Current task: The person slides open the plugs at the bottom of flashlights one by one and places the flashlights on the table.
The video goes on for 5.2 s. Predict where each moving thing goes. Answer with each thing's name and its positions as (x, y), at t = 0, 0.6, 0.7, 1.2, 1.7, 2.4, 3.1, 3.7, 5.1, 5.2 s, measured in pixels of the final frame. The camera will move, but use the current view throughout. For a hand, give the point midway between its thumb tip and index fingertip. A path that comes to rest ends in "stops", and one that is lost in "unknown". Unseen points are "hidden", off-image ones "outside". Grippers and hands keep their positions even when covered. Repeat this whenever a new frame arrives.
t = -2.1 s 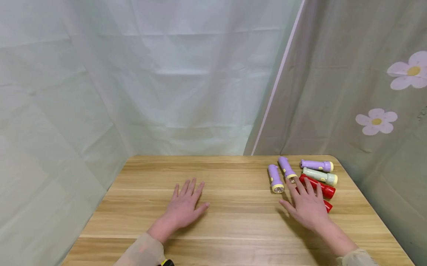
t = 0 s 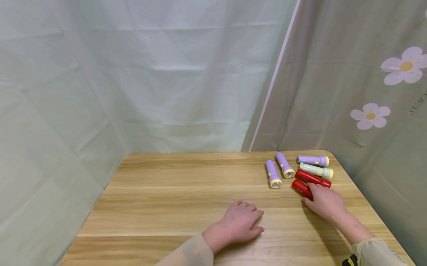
red flashlight: (308, 192) (307, 192) (307, 193) (307, 195) (303, 189) (275, 183) (249, 183) (241, 183) stops
left hand: (257, 222) (255, 224) (255, 224) (249, 219) (238, 208) (230, 191) (223, 176) stops
right hand: (299, 195) (300, 195) (300, 197) (301, 201) (296, 190) (266, 183) (240, 184) (232, 186) stops

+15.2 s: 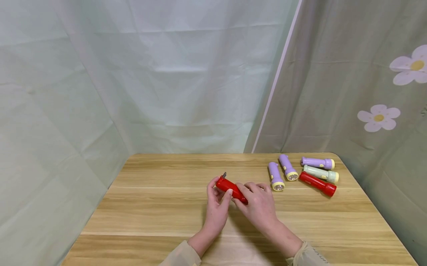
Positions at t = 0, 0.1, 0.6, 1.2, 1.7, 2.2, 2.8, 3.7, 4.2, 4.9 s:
red flashlight: (233, 191) (233, 191) (233, 190) (234, 190) (233, 190) (233, 189) (235, 186) (233, 187) (230, 186) (210, 186)
left hand: (219, 184) (219, 184) (218, 184) (219, 183) (218, 183) (217, 182) (222, 184) (225, 184) (222, 183) (203, 185)
right hand: (228, 193) (228, 193) (227, 192) (228, 192) (228, 191) (228, 190) (230, 188) (228, 188) (226, 188) (242, 197)

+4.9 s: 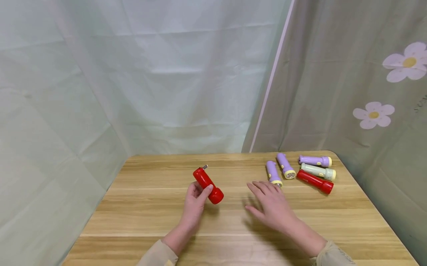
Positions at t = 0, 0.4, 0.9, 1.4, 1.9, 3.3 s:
red flashlight: (208, 185) (194, 185) (171, 184) (162, 181) (160, 182) (158, 182)
left hand: (201, 184) (187, 183) (163, 183) (153, 180) (151, 180) (187, 175)
right hand: (240, 195) (255, 198) (263, 200) (264, 201) (263, 201) (295, 185)

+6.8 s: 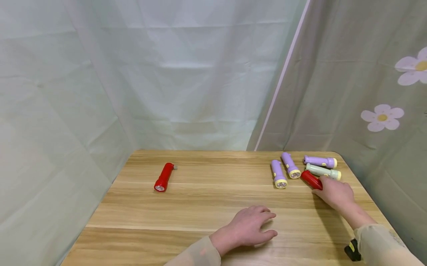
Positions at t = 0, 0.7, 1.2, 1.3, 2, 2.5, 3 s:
red flashlight: (316, 183) (318, 180) (307, 176) (304, 176) (277, 178) (266, 181) (254, 183)
left hand: (269, 225) (260, 214) (248, 202) (245, 200) (236, 190) (233, 182) (232, 175)
right hand: (310, 190) (313, 185) (301, 179) (297, 179) (269, 181) (259, 182) (246, 186)

